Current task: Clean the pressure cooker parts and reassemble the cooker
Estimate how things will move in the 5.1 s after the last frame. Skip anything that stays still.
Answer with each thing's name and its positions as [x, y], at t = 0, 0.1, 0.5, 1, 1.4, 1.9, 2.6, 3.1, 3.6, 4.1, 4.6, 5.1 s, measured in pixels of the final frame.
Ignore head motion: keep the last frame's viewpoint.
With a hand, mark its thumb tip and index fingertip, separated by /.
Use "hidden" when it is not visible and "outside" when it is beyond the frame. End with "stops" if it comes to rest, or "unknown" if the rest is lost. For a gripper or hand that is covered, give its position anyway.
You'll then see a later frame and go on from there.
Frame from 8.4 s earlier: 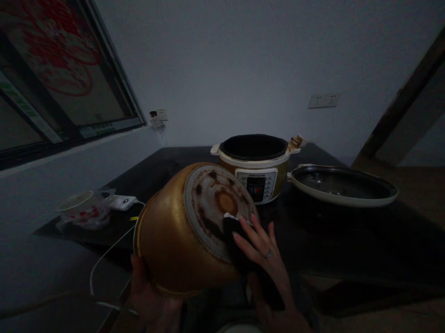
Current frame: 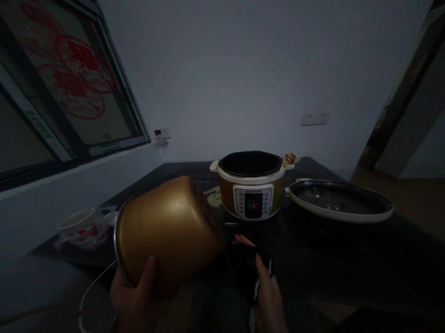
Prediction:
gold inner pot: [169, 233] [164, 230] [177, 209] [178, 210] [178, 212] [178, 213] [180, 214] stops
black cleaning cloth: hidden hidden [211, 252] [206, 251] [206, 254] [206, 250] [208, 250] [206, 250] [205, 250] [203, 250] [205, 249] [221, 251]
left hand: [151, 251]/[139, 248] [148, 242]/[138, 240] [172, 211]/[169, 206] [190, 212]/[190, 207] [197, 216]/[198, 214] [200, 218]/[201, 214] [202, 218]/[203, 214] [204, 219]/[204, 215] [205, 220]/[205, 216] [206, 220]/[206, 218] [206, 219]/[207, 217] [206, 220]/[207, 214]

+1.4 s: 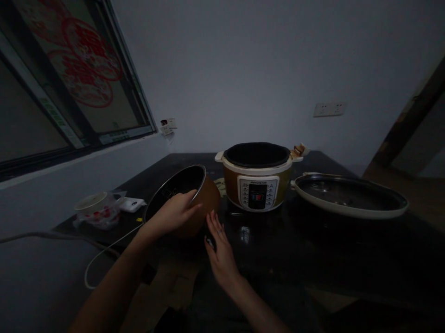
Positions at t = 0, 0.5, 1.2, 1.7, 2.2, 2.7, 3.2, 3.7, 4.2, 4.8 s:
black cleaning cloth: [209, 239] [210, 236] [211, 235] [210, 236] [208, 236] [207, 236] [209, 234] [224, 237] [245, 241] [249, 249]
left hand: [202, 203]/[203, 201] [204, 205]/[205, 202] [207, 206]/[207, 202] [208, 207]/[208, 203] [209, 207]/[210, 204] [210, 208]/[210, 206] [210, 207]/[211, 205] [211, 208]/[211, 202] [232, 231]/[230, 215] [246, 245]/[250, 240]

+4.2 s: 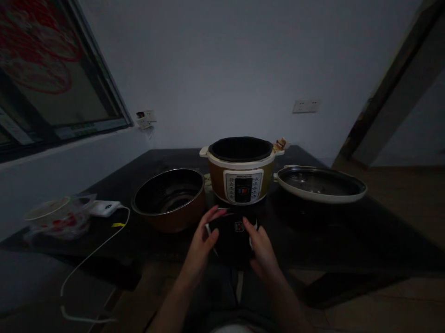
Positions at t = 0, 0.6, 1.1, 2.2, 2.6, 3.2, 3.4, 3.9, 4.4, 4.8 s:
black cleaning cloth: [232, 236] [237, 243] [280, 207] [289, 234] [246, 269] [216, 276] [217, 276] [221, 271] [207, 258] [263, 232]
pressure cooker lid: [321, 184] [321, 184] [318, 183] [356, 210] [320, 246] [285, 243] [285, 244] [291, 243] stops
left hand: [219, 227]/[217, 211] [233, 239]/[237, 233] [277, 200]/[278, 198] [302, 220]/[294, 208] [262, 264]/[251, 246] [234, 269]/[222, 250] [234, 269]/[224, 251] [237, 268]/[229, 252] [215, 260]/[211, 245] [252, 237]/[263, 217]
right hand: [242, 217]/[238, 217] [321, 224]/[309, 218] [365, 190]/[358, 190] [398, 240]/[400, 228] [363, 293]/[360, 271] [321, 284]/[319, 261] [322, 285]/[320, 261] [324, 283]/[324, 261] stops

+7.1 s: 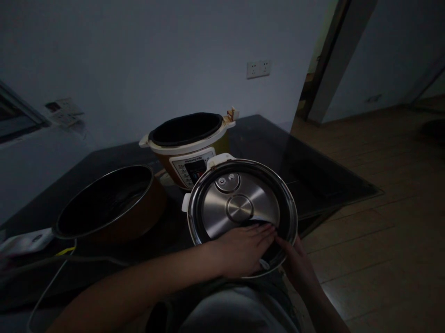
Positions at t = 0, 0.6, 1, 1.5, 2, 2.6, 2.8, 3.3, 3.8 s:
black cleaning cloth: [261, 240] [253, 193] [238, 191] [243, 207] [221, 217] [234, 215] [222, 219] [232, 242] [261, 220]
left hand: [265, 264]/[275, 235] [255, 212]/[267, 192] [243, 211]/[252, 187] [236, 230]/[252, 198] [215, 240]/[229, 205] [225, 236]/[245, 205] [215, 243]/[233, 209] [228, 274]/[249, 243] [262, 244]/[277, 217]

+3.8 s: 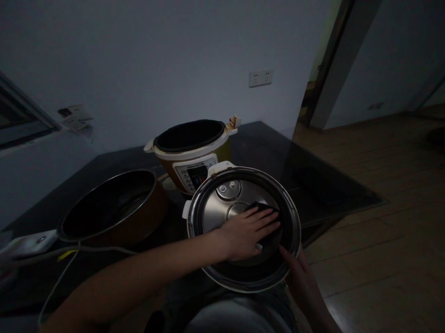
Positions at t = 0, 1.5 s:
black cleaning cloth: [262, 227] [221, 212]
left hand: [263, 252]/[278, 225] [221, 233]/[225, 200]

